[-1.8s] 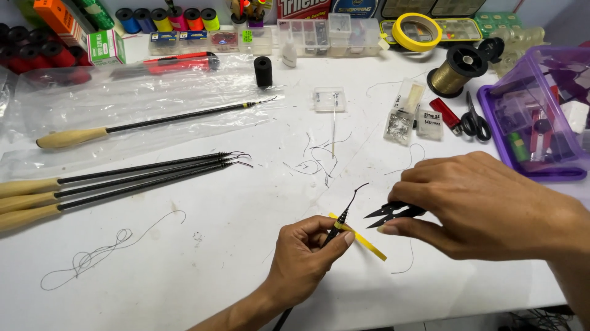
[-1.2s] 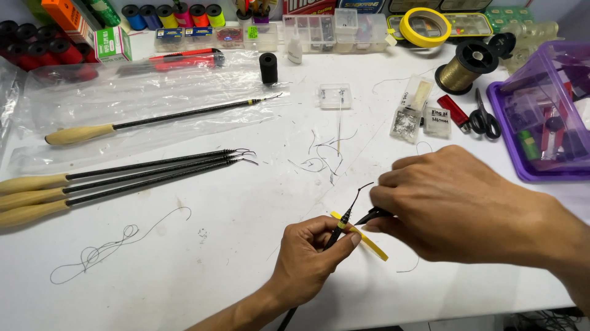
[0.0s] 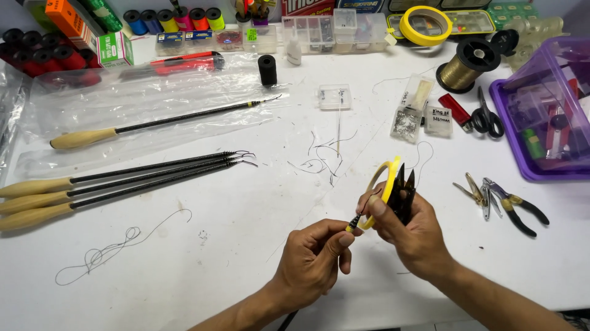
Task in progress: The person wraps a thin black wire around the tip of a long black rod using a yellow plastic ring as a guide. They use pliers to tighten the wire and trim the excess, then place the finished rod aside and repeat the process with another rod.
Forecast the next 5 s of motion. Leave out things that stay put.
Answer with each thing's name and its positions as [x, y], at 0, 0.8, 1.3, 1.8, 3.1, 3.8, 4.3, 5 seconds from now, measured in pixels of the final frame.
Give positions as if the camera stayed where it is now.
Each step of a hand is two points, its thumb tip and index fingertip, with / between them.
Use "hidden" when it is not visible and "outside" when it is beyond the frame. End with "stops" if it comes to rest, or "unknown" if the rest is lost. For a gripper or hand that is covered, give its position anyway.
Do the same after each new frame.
long black rod with cord tip: [347, 232] [364, 241] [337, 216] [334, 227] [326, 253] [324, 256] [326, 247] [351, 233]
thin yellow tape ring: [382, 191] [406, 177] [386, 190] [379, 230] [378, 227] [376, 225] [378, 215] [381, 210]
black thread snips: [403, 195] [449, 194] [417, 223] [428, 267] [425, 271] [422, 266] [414, 256] [413, 245]
left hand: [348, 234]/[360, 237] [364, 254]/[330, 272] [342, 226]/[340, 223] [343, 230]/[340, 210] [346, 233]/[343, 213] [344, 234]/[344, 213] [343, 235]/[344, 212] [344, 238]/[358, 220]
right hand: [374, 202]/[366, 209] [396, 207]/[416, 202] [396, 215]/[383, 206] [392, 247]/[390, 227] [390, 246]/[391, 227] [388, 244]/[389, 223] [388, 233]/[380, 217] [385, 226]/[387, 229]

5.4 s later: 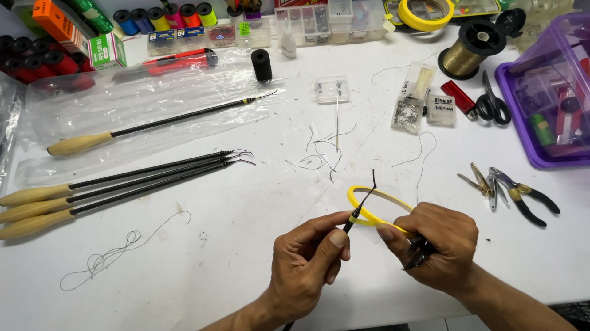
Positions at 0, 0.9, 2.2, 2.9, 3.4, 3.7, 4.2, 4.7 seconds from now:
long black rod with cord tip: [346, 229] [352, 234] [353, 232] [332, 242] [324, 242] [324, 241] [322, 242] [330, 223]
thin yellow tape ring: [381, 209] [373, 213] [361, 224] [383, 237] [365, 238] [367, 237] [367, 237] [365, 203]
black thread snips: [419, 251] [408, 253] [399, 260] [410, 213] [391, 204] [362, 205] [377, 197] [410, 216]
left hand: [338, 235]/[351, 214] [348, 239]/[357, 244] [350, 239]/[352, 261] [353, 236]/[354, 235] [346, 235]/[347, 232] [347, 236]/[346, 231] [346, 236]/[347, 236] [334, 229]/[340, 219]
right hand: [384, 227]/[397, 237] [375, 231]/[391, 238] [367, 246]/[378, 245] [378, 225]/[377, 199] [386, 224]/[373, 193] [351, 222]/[349, 185] [356, 225]/[361, 184] [381, 233]/[388, 241]

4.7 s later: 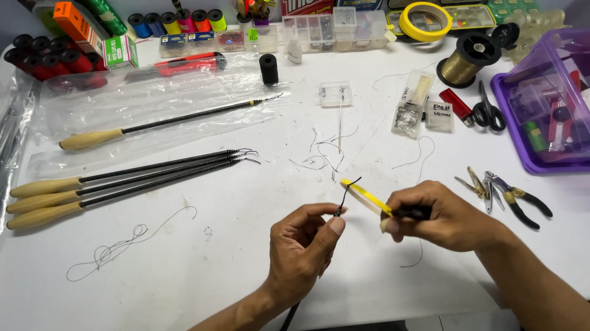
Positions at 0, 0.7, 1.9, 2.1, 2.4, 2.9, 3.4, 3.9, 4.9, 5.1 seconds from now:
long black rod with cord tip: [336, 216] [349, 226] [338, 233] [333, 231] [333, 231] [331, 242] [327, 255] stops
thin yellow tape ring: [369, 200] [365, 180] [403, 184] [408, 191] [393, 219] [386, 223] [383, 222] [384, 222] [381, 218] [379, 214]
black thread snips: [412, 212] [398, 217] [456, 209] [466, 223] [447, 265] [435, 272] [431, 271] [431, 270] [427, 266] [422, 262]
left hand: [340, 221]/[345, 212] [353, 231]/[361, 227] [346, 233]/[344, 222] [340, 231]/[341, 210] [342, 230]/[342, 207] [343, 230]/[342, 205] [343, 232]/[348, 210] [343, 231]/[346, 207] stops
right hand: [384, 228]/[391, 236] [359, 220]/[387, 214] [426, 195]/[418, 201] [433, 214]/[429, 194] [406, 234]/[408, 213] [395, 237]/[396, 218] [390, 235]/[394, 216] [392, 236]/[394, 215] [389, 232]/[391, 213] [388, 229]/[389, 208]

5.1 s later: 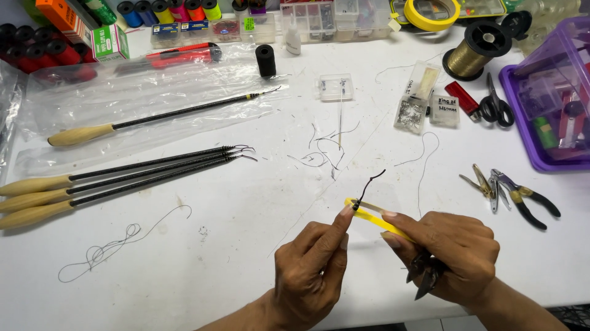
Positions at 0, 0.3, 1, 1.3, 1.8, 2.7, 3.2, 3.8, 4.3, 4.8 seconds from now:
long black rod with cord tip: [324, 266] [320, 268] [353, 229] [354, 229] [356, 231] [360, 239] [360, 240] [362, 234] [337, 257] [333, 252]
thin yellow tape ring: [380, 220] [387, 211] [389, 202] [389, 202] [386, 205] [375, 209] [376, 214] [370, 216] [367, 224] [364, 250]
black thread snips: [426, 273] [422, 264] [419, 245] [418, 242] [417, 249] [407, 252] [412, 261] [405, 263] [415, 267] [412, 213]
left hand: [339, 238]/[345, 211] [341, 241]/[348, 214] [347, 241]/[358, 216] [347, 241]/[358, 224] [349, 237]/[364, 241] [351, 239]/[369, 261] [354, 242]/[372, 269] [359, 240]/[361, 275] [364, 248]/[356, 238] [357, 247]/[351, 243]
right hand: [390, 236]/[391, 214] [392, 242]/[395, 236] [389, 218]/[404, 229] [387, 219]/[404, 229] [384, 227]/[402, 233] [378, 232]/[393, 237] [376, 236]/[393, 242] [372, 240]/[388, 244] [377, 243]/[390, 255] [402, 258]/[404, 211]

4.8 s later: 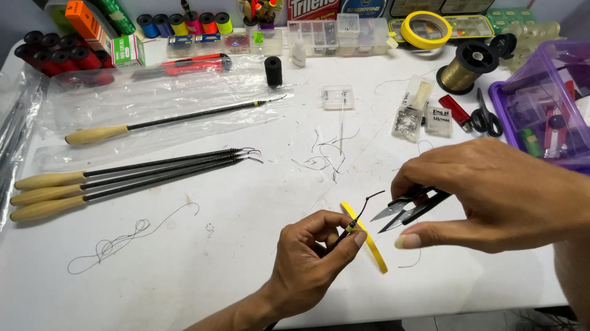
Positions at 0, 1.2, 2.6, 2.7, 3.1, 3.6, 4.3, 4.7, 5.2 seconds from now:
long black rod with cord tip: [338, 241] [334, 241] [357, 285] [346, 303] [317, 309] [366, 254] [389, 175] [366, 197] [354, 204]
thin yellow tape ring: [367, 239] [359, 229] [419, 226] [403, 245] [373, 250] [446, 184] [480, 113] [429, 194] [394, 204]
black thread snips: [411, 204] [395, 242] [448, 300] [430, 313] [399, 312] [484, 250] [525, 170] [491, 251] [439, 253]
left hand: [360, 236]/[354, 234] [359, 238]/[350, 234] [353, 291]/[357, 287] [342, 307]/[344, 304] [315, 309]/[317, 317] [362, 282]/[342, 247] [389, 183]/[385, 187] [374, 195]/[379, 182] [366, 195]/[365, 178]
right hand: [402, 244]/[403, 204] [366, 270]/[357, 264] [383, 278]/[419, 275] [367, 296]/[406, 296] [342, 304]/[371, 299] [407, 230]/[451, 226] [491, 146]/[449, 163] [446, 213]/[442, 199] [403, 211]/[399, 200]

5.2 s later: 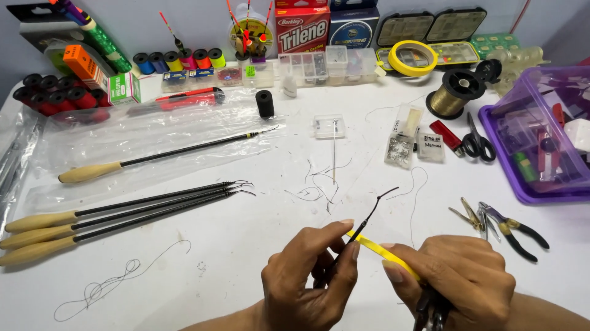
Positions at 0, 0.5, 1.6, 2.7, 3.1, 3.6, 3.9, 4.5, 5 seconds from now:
long black rod with cord tip: [340, 255] [338, 263] [363, 227] [360, 234] [356, 230] [361, 228] [359, 219] [332, 230] [335, 221]
thin yellow tape ring: [383, 253] [389, 245] [388, 242] [383, 208] [378, 203] [369, 200] [364, 197] [353, 188] [352, 188]
black thread snips: [431, 310] [433, 306] [426, 300] [423, 259] [416, 251] [410, 246] [403, 239] [391, 226] [384, 226]
left hand: [353, 244]/[350, 228] [356, 245]/[357, 230] [352, 244]/[359, 225] [351, 239]/[366, 225] [357, 236]/[351, 235] [352, 227]/[368, 240] [353, 220]/[364, 235] [355, 225]/[343, 221] [349, 218]/[343, 218]
right hand: [391, 262]/[387, 248] [395, 254]/[395, 241] [393, 250]/[392, 238] [389, 228]/[396, 240] [382, 222]/[391, 236] [375, 217]/[384, 235] [370, 213]/[381, 230] [361, 203]/[358, 211] [356, 205]/[361, 213]

